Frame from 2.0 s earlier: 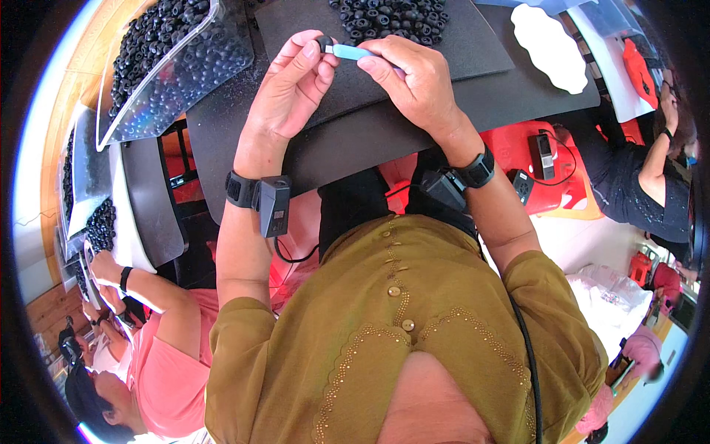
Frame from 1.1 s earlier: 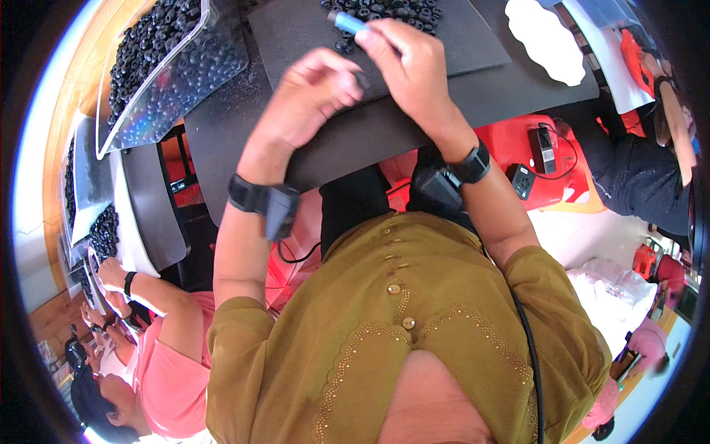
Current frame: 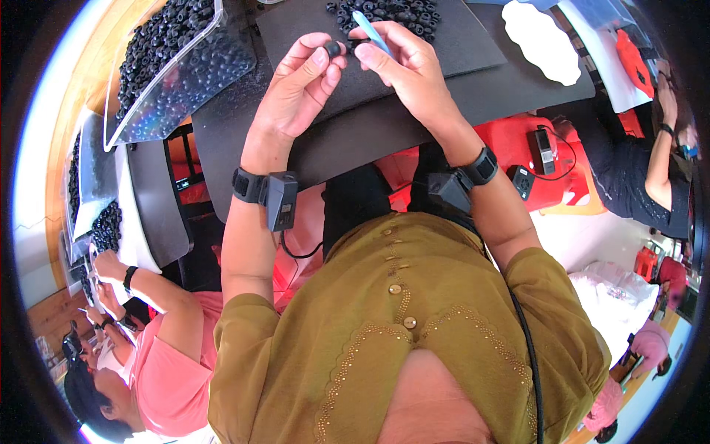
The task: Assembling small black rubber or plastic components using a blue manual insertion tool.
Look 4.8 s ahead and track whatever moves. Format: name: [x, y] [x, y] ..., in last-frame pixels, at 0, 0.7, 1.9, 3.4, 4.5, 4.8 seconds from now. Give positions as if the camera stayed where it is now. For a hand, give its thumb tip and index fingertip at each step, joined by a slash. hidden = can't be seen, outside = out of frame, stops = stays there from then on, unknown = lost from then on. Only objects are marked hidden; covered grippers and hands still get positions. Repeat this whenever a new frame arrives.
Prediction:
blue hand tool: [374, 36] [376, 41] [366, 51] [356, 40] [390, 36] [411, 30]
small black rubber component: [332, 49] [346, 54] [322, 46] [344, 67] hidden hidden
left hand: [314, 54]/[325, 40] [335, 67]/[331, 50] [305, 54]/[315, 37] [323, 64]/[331, 54] [156, 8]/outside [333, 44]/[333, 29]
right hand: [355, 55]/[353, 47] [354, 63]/[355, 48] [364, 57]/[363, 50] [359, 52]/[362, 46] [371, 47]/[368, 42] [388, 37]/[385, 30]

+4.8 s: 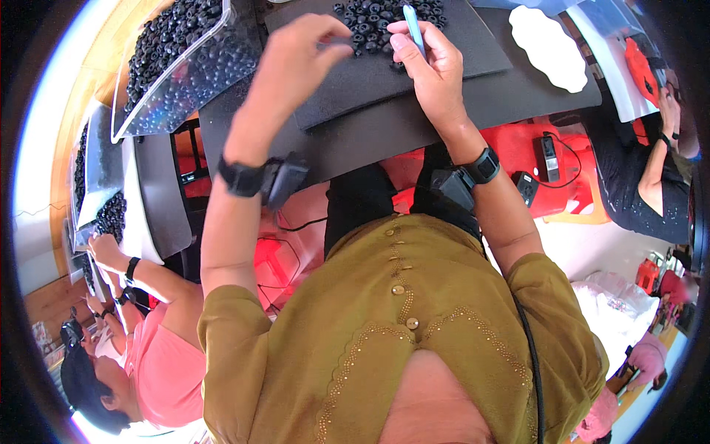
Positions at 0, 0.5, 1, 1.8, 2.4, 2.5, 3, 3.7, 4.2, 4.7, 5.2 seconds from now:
blue hand tool: [416, 33] [388, 41] [370, 59] [363, 58] [379, 50] [378, 46] [394, 42] [376, 51] [361, 60] stops
small black rubber component: hidden [334, 38] [328, 45] [330, 49] [359, 62] [357, 62] [352, 63] [324, 47] stops
left hand: [339, 46]/[340, 31] [320, 38]/[337, 28] [311, 51]/[325, 36] [312, 52]/[326, 37] [342, 56]/[350, 53] [343, 55]/[354, 55] [336, 54]/[346, 58] [305, 49]/[326, 38] [306, 46]/[325, 36] [316, 53]/[330, 50] [306, 49]/[323, 44]
right hand: [393, 40]/[390, 33] [381, 50]/[383, 41] [369, 66]/[367, 55] [364, 67]/[366, 58] [360, 68]/[357, 48] [359, 67]/[356, 55] [366, 53]/[359, 56] [372, 62]/[373, 53] [363, 69]/[364, 58] stops

